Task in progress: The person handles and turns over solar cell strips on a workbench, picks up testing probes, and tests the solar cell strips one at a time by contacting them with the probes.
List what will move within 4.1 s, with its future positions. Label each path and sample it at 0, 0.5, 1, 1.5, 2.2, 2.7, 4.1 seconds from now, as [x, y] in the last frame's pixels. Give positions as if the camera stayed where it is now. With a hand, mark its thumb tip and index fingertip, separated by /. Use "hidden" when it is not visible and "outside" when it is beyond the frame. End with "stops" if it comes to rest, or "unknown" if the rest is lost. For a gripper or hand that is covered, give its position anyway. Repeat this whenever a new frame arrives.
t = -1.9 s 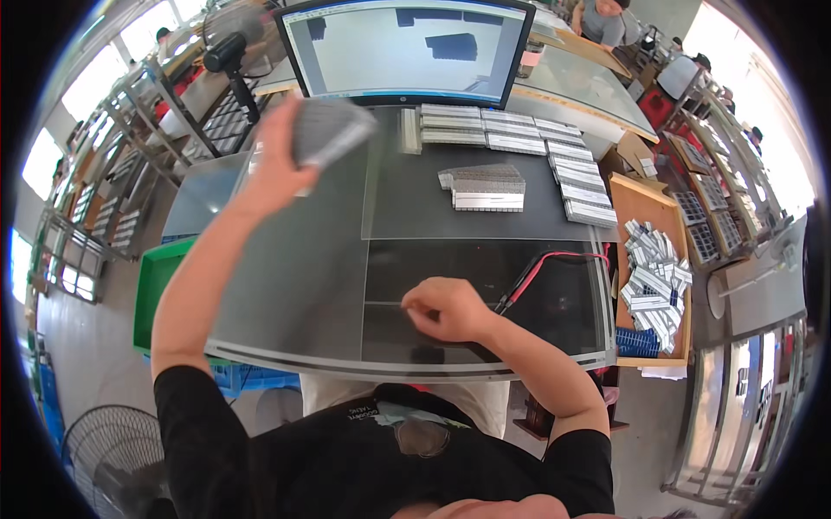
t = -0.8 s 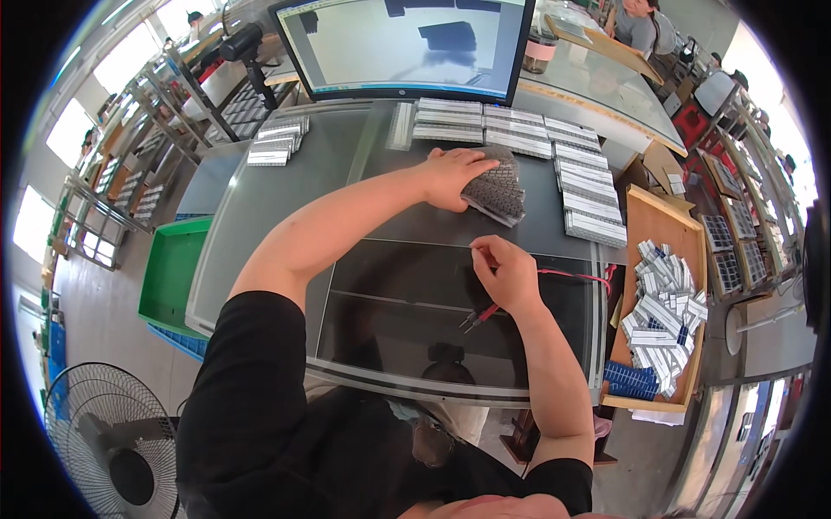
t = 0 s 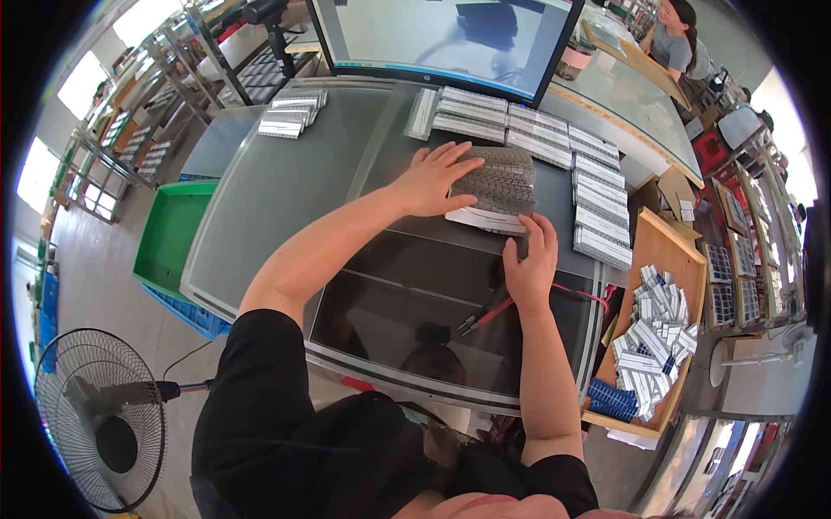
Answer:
left hand: [472, 204]/[479, 163] [472, 214]/[483, 176] [456, 236]/[467, 208] [450, 233]/[466, 203] [445, 230]/[447, 198] [440, 229]/[443, 194] [455, 246]/[452, 233]
right hand: [514, 241]/[521, 222] [516, 242]/[527, 222] [514, 238]/[523, 220] [505, 242]/[515, 228] [501, 243]/[516, 227] [497, 244]/[513, 222] [476, 256]/[485, 240]

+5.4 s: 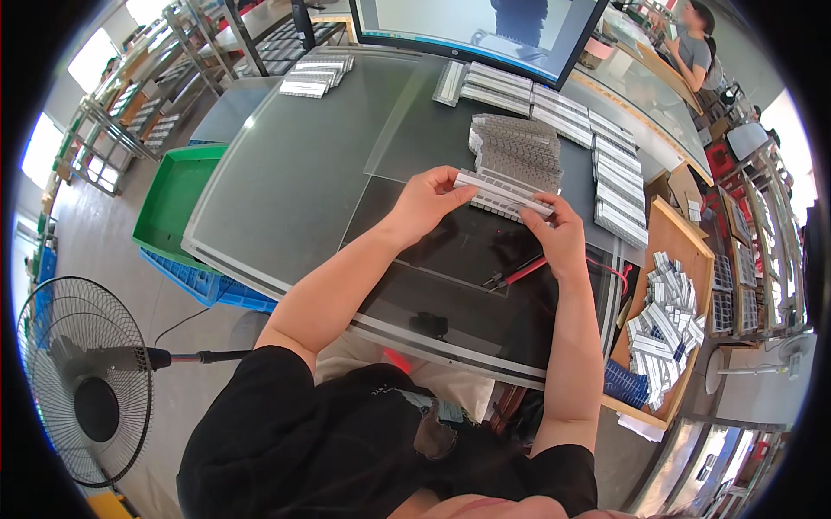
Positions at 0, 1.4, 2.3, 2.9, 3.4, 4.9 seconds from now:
solar cell strip, white back and blue front: [504, 193] [465, 142] [482, 165] [485, 175] [466, 191] [478, 194]
left hand: [471, 192]/[472, 185] [438, 151]/[442, 149] [461, 171]/[463, 172] [453, 171]/[458, 174] [441, 179]/[433, 156] [461, 224]/[442, 176]
right hand: [524, 210]/[531, 200] [531, 209]/[528, 189] [519, 179]/[517, 171] [519, 178]/[517, 157] [518, 214]/[511, 197] [525, 235]/[509, 210]

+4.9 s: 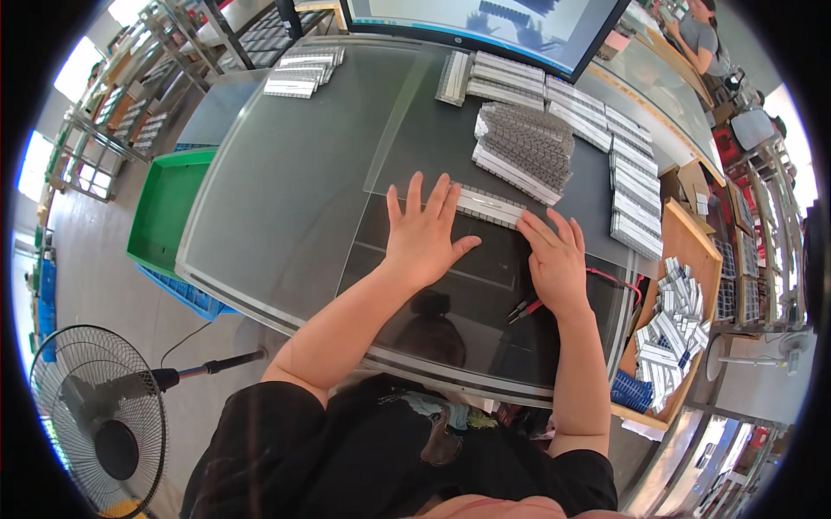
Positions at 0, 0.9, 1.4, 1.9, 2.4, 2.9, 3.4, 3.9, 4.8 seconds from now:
left hand: [473, 239]/[451, 187] [466, 243]/[448, 189] [466, 242]/[449, 190] [465, 241]/[449, 190] [467, 236]/[450, 185] [466, 235]/[449, 186] [468, 223]/[454, 166] [459, 222]/[468, 199] [453, 214]/[464, 174]
right hand: [540, 251]/[524, 224] [544, 261]/[527, 225] [544, 264]/[527, 228] [543, 261]/[527, 225] [544, 256]/[532, 218] [543, 254]/[526, 220] [553, 249]/[543, 222] [552, 244]/[546, 222] [542, 247]/[538, 227]

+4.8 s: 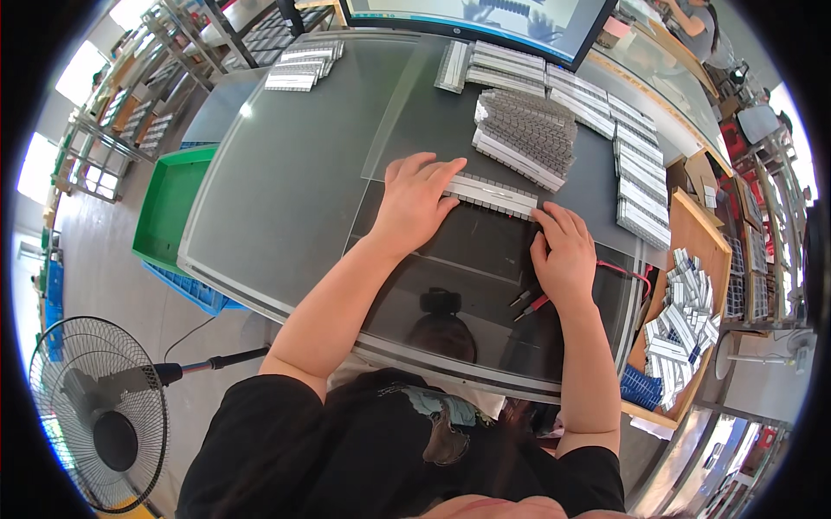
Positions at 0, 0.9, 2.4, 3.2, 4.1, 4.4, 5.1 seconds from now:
solar cell strip, white back and blue front: [491, 196] [493, 197] [509, 195] [524, 198] [675, 304] stops
red and black test probes: [532, 302] [532, 302] [532, 302] [532, 302] [532, 302] [547, 279] [548, 226]
left hand: [452, 203]/[462, 161] [456, 206]/[470, 166] [434, 154]/[462, 152] [437, 156]/[461, 161] [526, 302]/[542, 248] [516, 285]/[545, 261] [524, 248]/[537, 222]
right hand: [544, 236]/[539, 215] [550, 227]/[545, 215] [566, 210]/[550, 207] [583, 219]/[574, 205] [377, 432]/[366, 413] [405, 427]/[394, 402] [585, 196]/[566, 204]

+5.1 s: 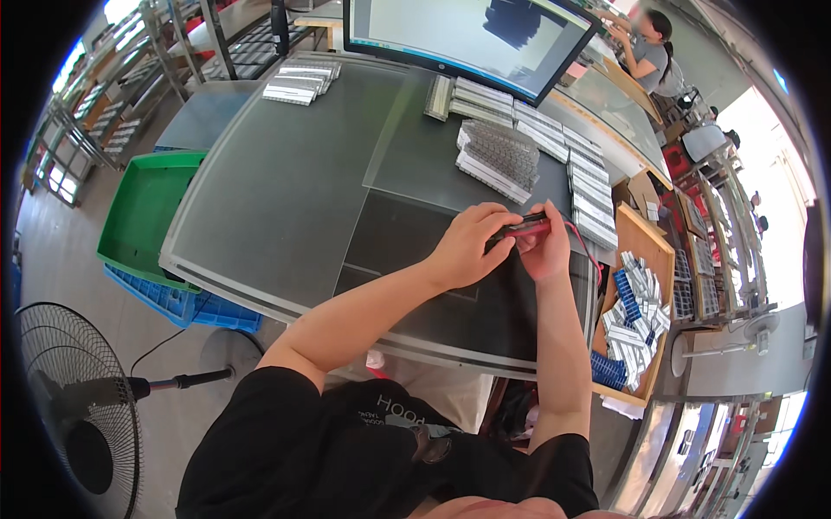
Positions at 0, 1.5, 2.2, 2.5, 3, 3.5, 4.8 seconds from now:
red and black test probes: [523, 227] [535, 220] [532, 218] [533, 219] [551, 225] [541, 228] [512, 221]
white-backed solar cell strip: hidden [484, 194] [493, 198] [494, 200] [484, 197] [484, 201] [466, 236]
left hand: [505, 245]/[515, 224] [456, 231]/[472, 207] [470, 234]/[483, 200] [473, 235]/[490, 199] [440, 188]/[445, 158] [447, 201]/[452, 174] [439, 243]/[457, 214]
right hand: [549, 206]/[534, 212] [567, 213]/[549, 209] [566, 213]/[546, 210] [568, 212]/[548, 210] [581, 214]/[565, 217] [572, 212]/[556, 218] [542, 208]/[524, 210]

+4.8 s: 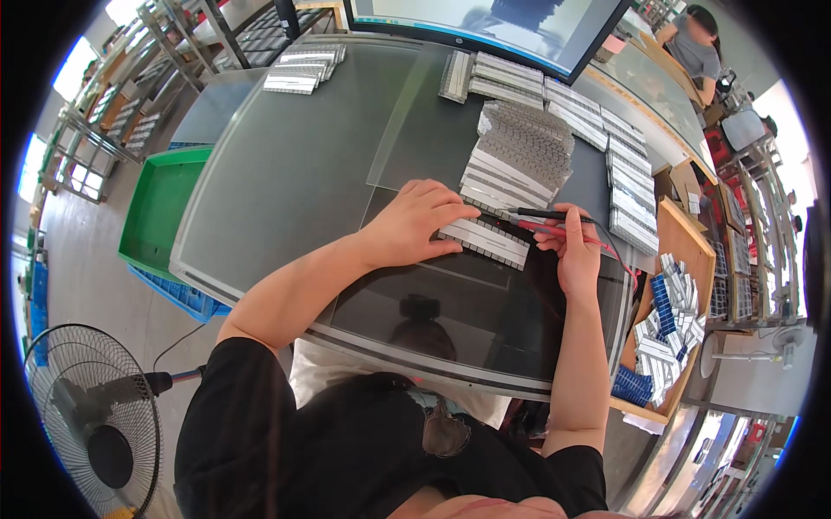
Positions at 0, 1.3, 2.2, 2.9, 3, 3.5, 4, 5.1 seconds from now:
red and black test probes: [541, 221] [563, 211] [536, 217] [530, 218] [531, 218] [531, 216] [563, 206] [553, 208]
white-backed solar cell strip: [486, 241] [486, 225] [484, 210] [482, 212] [483, 212] [482, 210] [492, 266] [489, 267]
white-backed solar cell strip: [500, 204] [500, 204] [500, 204] [500, 204] [500, 204] [500, 204] [500, 204] [511, 219]
left hand: [455, 248]/[475, 215] [459, 234]/[477, 194] [453, 217]/[467, 184] [454, 217]/[467, 185] [454, 218]/[467, 185] [453, 217]/[467, 186] [462, 264]/[483, 226] [473, 216]/[493, 190]
right hand: [576, 209]/[555, 208] [599, 206]/[580, 201] [572, 207]/[551, 205] [567, 206]/[547, 206] [567, 207]/[547, 206] [567, 204]/[546, 204] [599, 202]/[578, 198] [585, 202]/[567, 198]

